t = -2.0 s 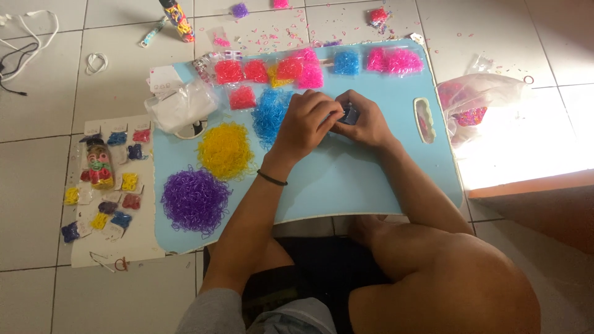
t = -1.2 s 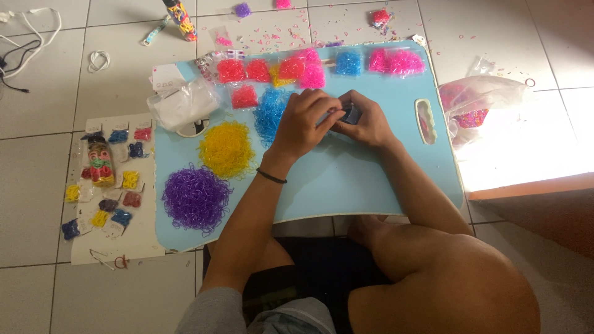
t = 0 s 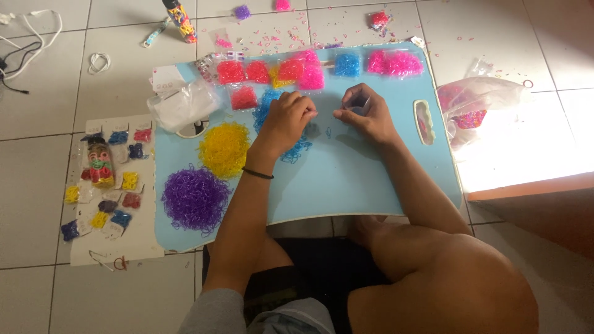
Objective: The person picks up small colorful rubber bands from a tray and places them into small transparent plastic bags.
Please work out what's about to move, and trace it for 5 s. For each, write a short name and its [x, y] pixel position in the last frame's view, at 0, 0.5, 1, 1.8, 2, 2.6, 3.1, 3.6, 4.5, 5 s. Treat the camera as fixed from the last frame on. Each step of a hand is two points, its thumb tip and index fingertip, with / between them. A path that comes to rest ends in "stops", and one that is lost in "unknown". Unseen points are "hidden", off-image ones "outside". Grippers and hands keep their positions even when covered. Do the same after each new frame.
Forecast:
small clear bag of blue rubber bands: [357, 109] [357, 108] [356, 110] [350, 113] [350, 113] [351, 114] [351, 114] [350, 113] [348, 114] [350, 127]
pinch of blue rubber bands: [311, 115] [313, 113] [319, 103] [343, 111] hidden hidden hidden hidden hidden hidden
left hand: [313, 110]/[313, 113] [316, 114]/[317, 110] [318, 100]/[322, 102] [341, 114]/[345, 108] [340, 114]/[344, 110] [341, 114]/[344, 110] [341, 114]/[344, 110] [341, 114]/[344, 113] [342, 108]/[347, 97] [352, 130]/[350, 124]
right hand: [335, 116]/[343, 103] [336, 116]/[342, 104] [333, 120]/[340, 107] [330, 124]/[335, 108] [331, 125]/[335, 108] [330, 125]/[335, 108] [330, 124]/[334, 108] [329, 124]/[334, 109] [330, 122]/[335, 110] [358, 99]/[337, 95]

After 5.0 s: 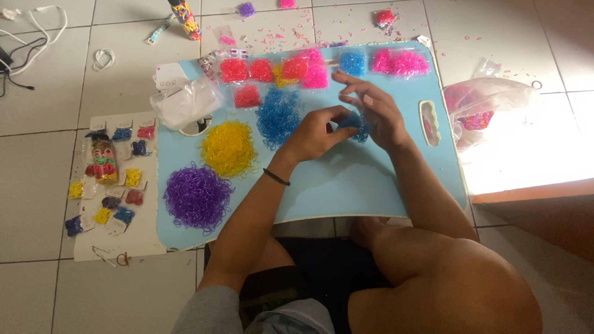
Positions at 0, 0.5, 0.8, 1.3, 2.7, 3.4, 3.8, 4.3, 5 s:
small clear bag of blue rubber bands: [354, 127] [348, 129] [349, 133] [350, 135] [343, 102] stops
left hand: [356, 130]/[354, 123] [347, 138]/[347, 126] [347, 136]/[346, 126] [349, 139]/[345, 132] [338, 110]/[336, 99] [339, 107]/[336, 98] [343, 109]/[338, 101] [337, 109]/[335, 106] [338, 107]/[335, 100]
right hand: [362, 99]/[341, 95] [364, 114]/[359, 119] [362, 109]/[355, 121] [358, 116]/[358, 130] [347, 118]/[348, 108] [350, 114]/[352, 112] [351, 114]/[354, 114] [348, 118]/[351, 112] [350, 112]/[351, 106]

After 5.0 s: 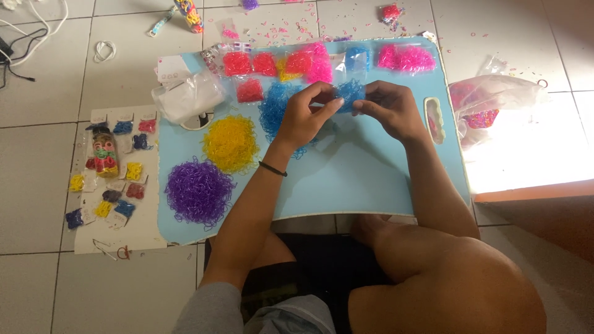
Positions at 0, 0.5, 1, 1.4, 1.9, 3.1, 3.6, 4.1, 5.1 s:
small clear bag of blue rubber bands: [349, 96] [348, 101] [344, 106] [345, 104] [344, 105] [344, 110] [344, 114] stops
left hand: [341, 102]/[338, 95] [343, 103]/[339, 93] [334, 95]/[334, 90] [336, 95]/[334, 92] [334, 93]/[326, 86] [335, 99]/[333, 96] stops
right hand: [353, 107]/[354, 101] [355, 105]/[356, 99] [356, 98]/[357, 95] [361, 93]/[362, 87] [359, 95]/[361, 89] [358, 98]/[360, 92] [359, 97]/[356, 98] stops

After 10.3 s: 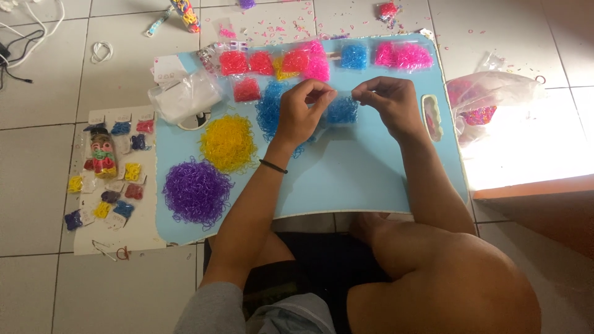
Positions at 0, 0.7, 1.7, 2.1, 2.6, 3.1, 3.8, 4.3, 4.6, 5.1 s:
small clear bag of blue rubber bands: [342, 109] [339, 103] [374, 56] stops
left hand: [333, 93]/[332, 93] [331, 88]/[327, 84] [358, 117]/[356, 111] [357, 120]/[357, 114] [289, 96]/[303, 97] [315, 166]/[299, 138] [311, 107]/[291, 86] [308, 113]/[292, 93] [312, 113]/[297, 90] [311, 108]/[299, 83]
right hand: [356, 92]/[356, 93] [349, 103]/[352, 93] [384, 49]/[394, 33] [357, 124]/[365, 126] [340, 120]/[358, 139] [344, 118]/[359, 137] [346, 121]/[360, 139] stops

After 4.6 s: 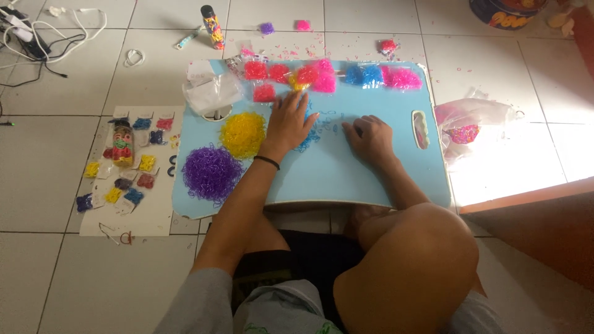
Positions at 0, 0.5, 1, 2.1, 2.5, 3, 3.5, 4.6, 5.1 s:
left hand: [318, 113]/[306, 94] [318, 107]/[308, 87] [319, 113]/[313, 101] [319, 113]/[311, 105] [304, 101]/[298, 94] [314, 113]/[307, 101] [309, 107]/[299, 93] [311, 110]/[302, 102] [313, 110]/[307, 98]

